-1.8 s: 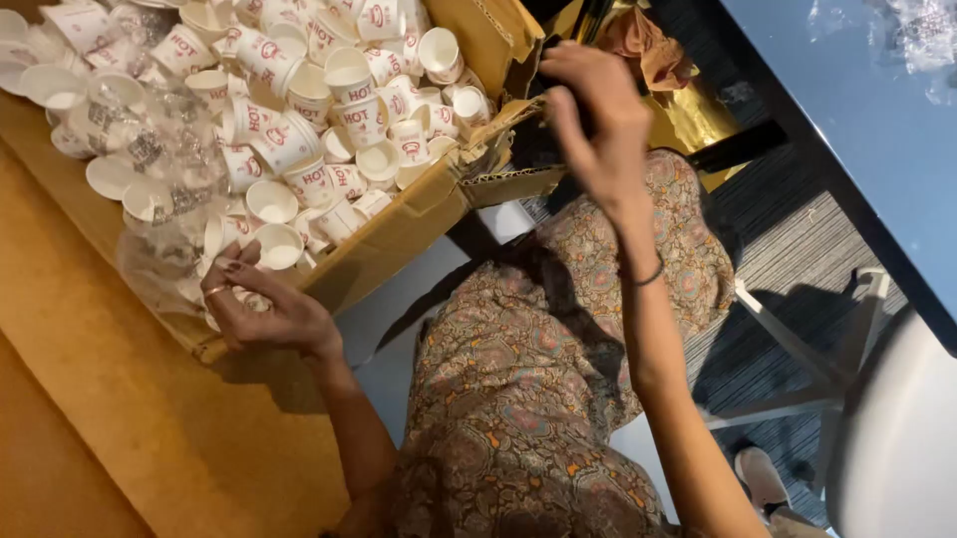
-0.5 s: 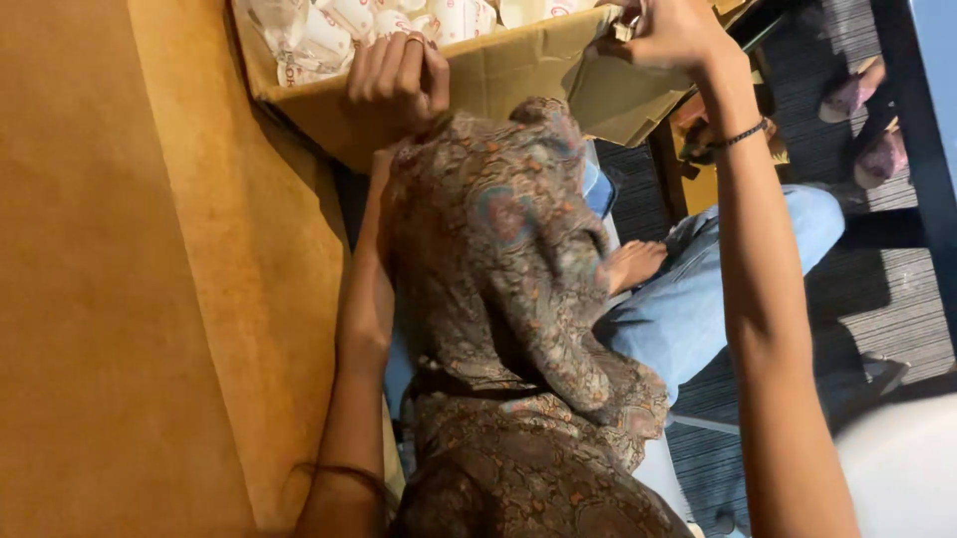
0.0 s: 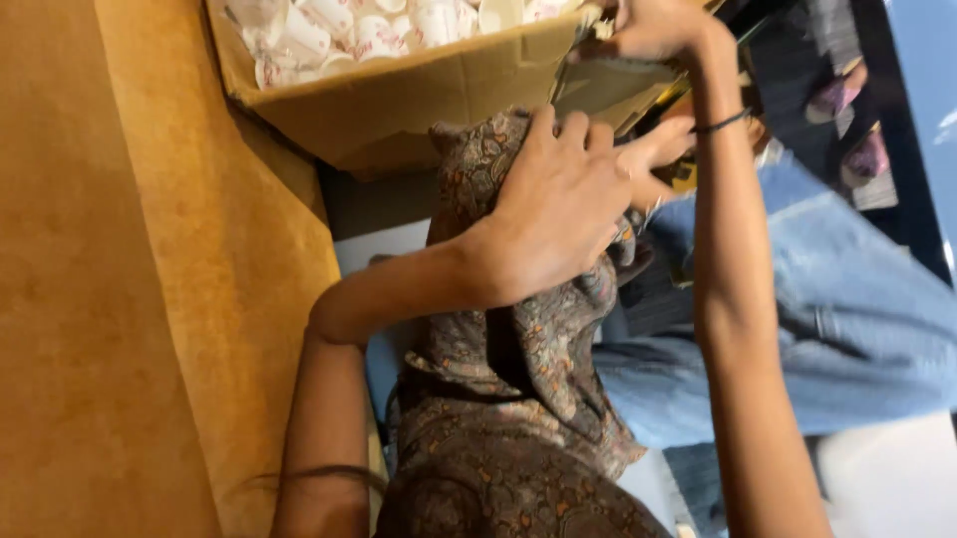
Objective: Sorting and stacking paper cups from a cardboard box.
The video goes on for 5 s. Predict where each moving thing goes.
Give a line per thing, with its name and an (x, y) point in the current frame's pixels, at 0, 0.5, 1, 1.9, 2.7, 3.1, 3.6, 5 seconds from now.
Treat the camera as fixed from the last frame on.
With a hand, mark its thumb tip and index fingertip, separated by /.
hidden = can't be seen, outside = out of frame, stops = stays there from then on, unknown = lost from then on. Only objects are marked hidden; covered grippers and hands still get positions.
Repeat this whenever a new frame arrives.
cardboard box of paper cups: (426, 72) (435, 72) (477, 25) (465, 9) (478, 79) (491, 105) (500, 17) (500, 17)
stack of nested paper cups: hidden hidden hidden hidden hidden (579, 83) (532, 12) (557, 35)
left hand: (598, 222)/(590, 183) (600, 189)/(589, 191) (599, 214)/(579, 206) (307, 76)/(339, 115) (285, 99)/(316, 126) (330, 77)/(351, 123) (529, 111)/outside (574, 77)/outside
right hand: (578, 65)/(581, 35) (573, 124)/(559, 110) (619, 88)/(619, 78) (531, 231)/(519, 198) (517, 263)/(523, 240) (551, 120)/(564, 92) (570, 47)/(556, 28) (619, 64)/(609, 49)

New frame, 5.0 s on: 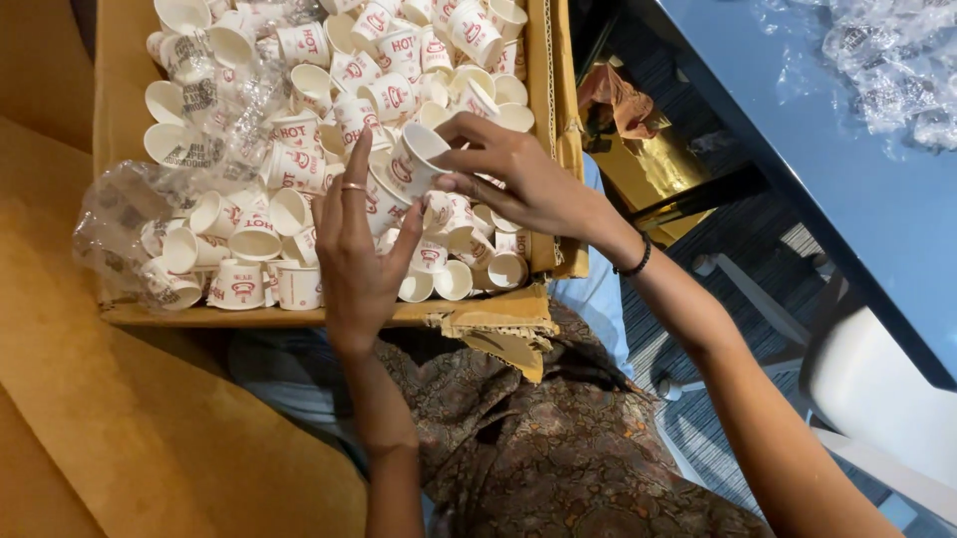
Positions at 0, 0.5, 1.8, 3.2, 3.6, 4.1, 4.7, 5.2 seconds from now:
stack of nested paper cups: (381, 191) (372, 236) (377, 233) (383, 243) (421, 255) (366, 233) (367, 227) (371, 226)
white paper cup with red print: (419, 157) (387, 217) hidden hidden hidden hidden hidden hidden
white paper cup with red print: hidden hidden hidden (447, 216) (439, 248) hidden hidden hidden
white paper cup with red print: hidden hidden hidden hidden hidden hidden (434, 135) (414, 186)
left hand: (419, 206)/(361, 135) (422, 238)/(356, 163) (421, 232)/(379, 178) (425, 248)/(367, 166) (451, 274)/(423, 191) (388, 233)/(359, 183) (418, 233)/(360, 183) (420, 234)/(362, 184)
right hand: (444, 186)/(431, 169) (428, 236)/(417, 221) (404, 190)/(383, 144) (447, 205)/(436, 183) (451, 234)/(439, 208) (439, 158)/(449, 156) (454, 138)/(394, 117) (420, 152)/(412, 151)

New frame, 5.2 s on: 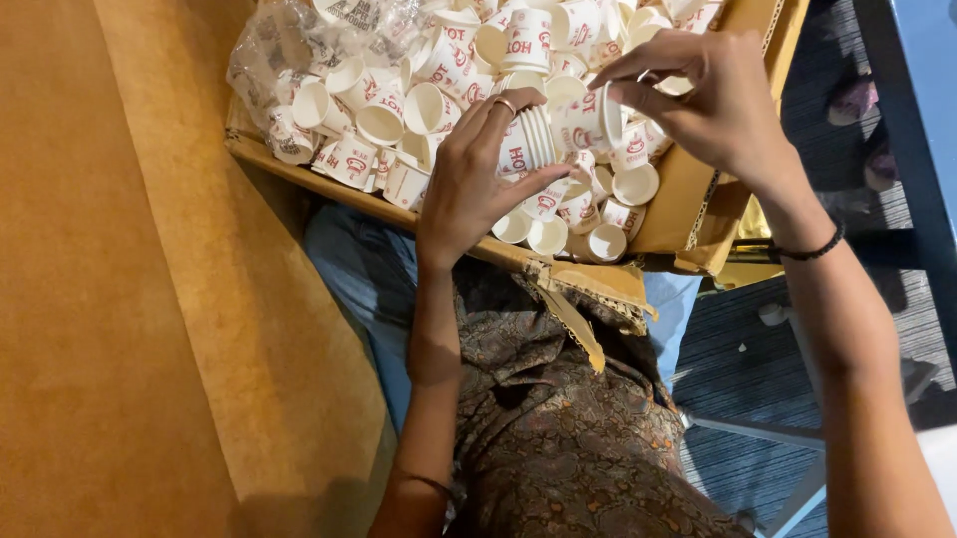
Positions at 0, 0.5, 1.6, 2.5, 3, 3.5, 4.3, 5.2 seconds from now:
stack of nested paper cups: (523, 145) (508, 120) (514, 133) (529, 149) (527, 150) (518, 144) (535, 171) (533, 162)
white paper cup with red print: (589, 120) (530, 100) hidden hidden hidden hidden hidden hidden
white paper cup with red print: hidden hidden hidden hidden (580, 131) (604, 80) (553, 160) hidden
left hand: (566, 172)/(537, 99) (543, 130)/(518, 69) (547, 127)/(537, 83) (576, 167)/(580, 97) (562, 153)/(547, 124) (559, 137)/(539, 103) (571, 175)/(551, 146) (569, 168)/(544, 82)
right hand: (614, 87)/(606, 83) (562, 149)/(559, 112) (561, 149)/(566, 133) (569, 168)/(546, 136) (591, 176)/(571, 141) (608, 104)/(612, 64) (594, 191)/(548, 152) (599, 118)/(596, 48)

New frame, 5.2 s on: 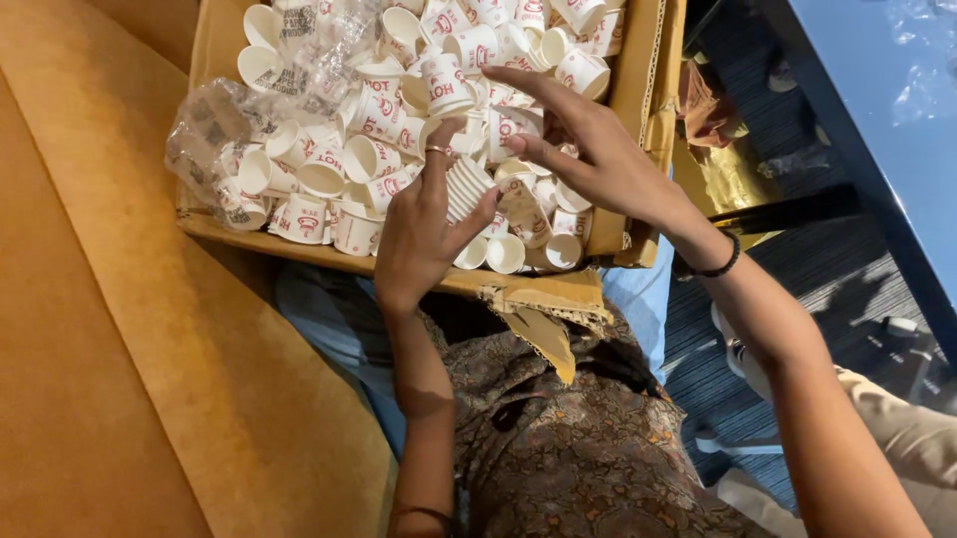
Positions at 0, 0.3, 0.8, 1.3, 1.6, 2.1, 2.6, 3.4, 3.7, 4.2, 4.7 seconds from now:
stack of nested paper cups: (464, 191) (465, 191) (454, 192) (407, 191) (425, 185) (445, 190) (432, 186) (466, 184) (436, 182) (446, 197) (434, 180)
white paper cup with red print: (511, 131) (511, 131) (466, 173) hidden hidden hidden hidden hidden hidden hidden hidden
white paper cup with red print: hidden hidden hidden (497, 215) (498, 141) (460, 166) hidden hidden hidden hidden hidden
white paper cup with red print: hidden hidden hidden hidden hidden hidden hidden hidden (476, 89) (483, 155) (443, 156)
left hand: (500, 190)/(455, 116) (502, 193)/(437, 110) (492, 180)/(453, 119) (412, 154)/(405, 138) (440, 157)/(420, 118) (477, 178)/(467, 136) (469, 165)/(447, 159) (502, 180)/(480, 143) (467, 170)/(439, 129) (488, 198)/(446, 116) (461, 162)/(429, 112)
right hand: (509, 142)/(494, 76) (521, 140)/(518, 112) (497, 172)/(494, 132) (532, 223)/(481, 229) (501, 180)/(510, 120) (507, 205)/(506, 161) (556, 233)/(530, 194) unknown

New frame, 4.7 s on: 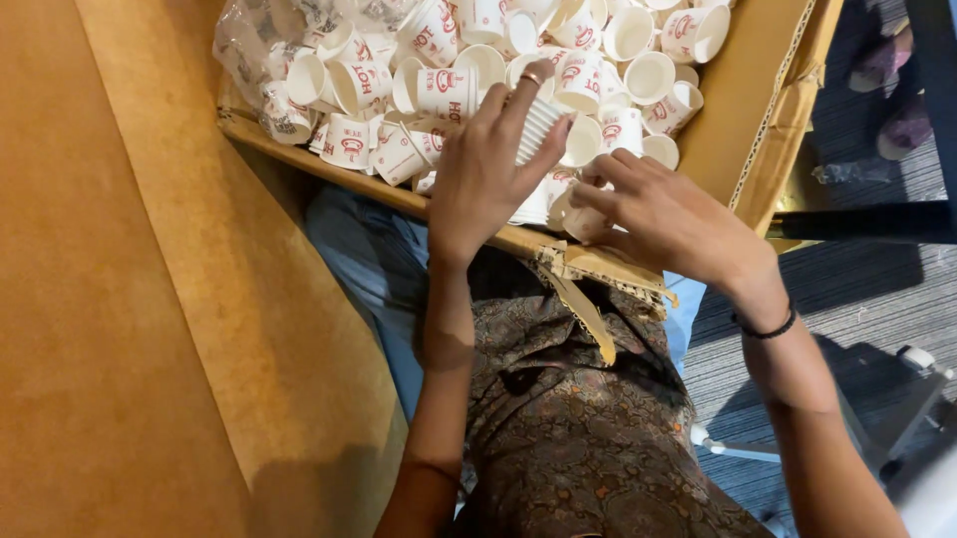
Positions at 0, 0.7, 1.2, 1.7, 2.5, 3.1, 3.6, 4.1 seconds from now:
stack of nested paper cups: (531, 134) (568, 135) (596, 158) (458, 83) (508, 109) (501, 98) (510, 107) (528, 126)
white paper cup with red print: (583, 217) (642, 135) (635, 123) (460, 39) hidden hidden hidden hidden
short stack of paper cups: hidden outside outside outside outside (548, 42) hidden hidden
white paper cup with red print: hidden hidden hidden hidden hidden (564, 41) (591, 53) (589, 79)
left hand: (566, 120)/(543, 59) (604, 115)/(565, 73) (630, 166)/(603, 51) (478, 65)/(452, 23) (535, 93)/(502, 8) (516, 89)/(510, 16) (537, 98)/(525, 31) (555, 133)/(520, 30)
right hand: (608, 226)/(572, 187) (649, 181)/(667, 146) (654, 156)/(648, 144) (559, 64)/(538, 9) outside (557, 106)/(574, 89) (599, 39)/(578, 31) (590, 65)/(547, 46)

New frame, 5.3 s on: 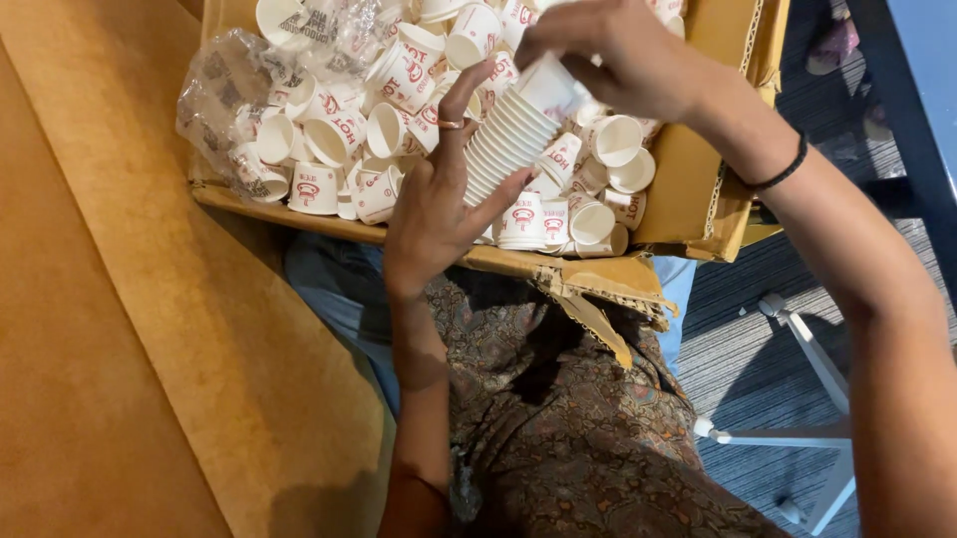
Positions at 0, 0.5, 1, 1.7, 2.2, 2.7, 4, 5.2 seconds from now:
cardboard box of paper cups: (478, 134) (478, 134) (478, 134) (478, 134) (478, 134) (478, 134) (490, 138) (450, 145)
stack of nested paper cups: (501, 152) (463, 136) (473, 140) (415, 117) (464, 119) (481, 126) (538, 185) (563, 231)
white paper cup with red print: (547, 87) (481, 91) hidden hidden hidden hidden hidden hidden
short stack of paper cups: (615, 140) (595, 136) (508, 48) (401, 53) hidden hidden hidden hidden
left hand: (527, 167)/(477, 74) (484, 136)/(446, 59) (496, 141)/(429, 57) (444, 126)/(353, 48) (473, 124)/(439, 49) (492, 144)/(458, 56) (288, 196)/(336, 204) (245, 220)/(287, 230)
right hand: (564, 55)/(551, 44) (594, 169)/(601, 112) (539, 77)/(518, 24) (541, 96)/(510, 52) (573, 96)/(541, 50) (558, 32)/(539, 37) (601, 218)/(513, 190) (563, 292)/(563, 216)

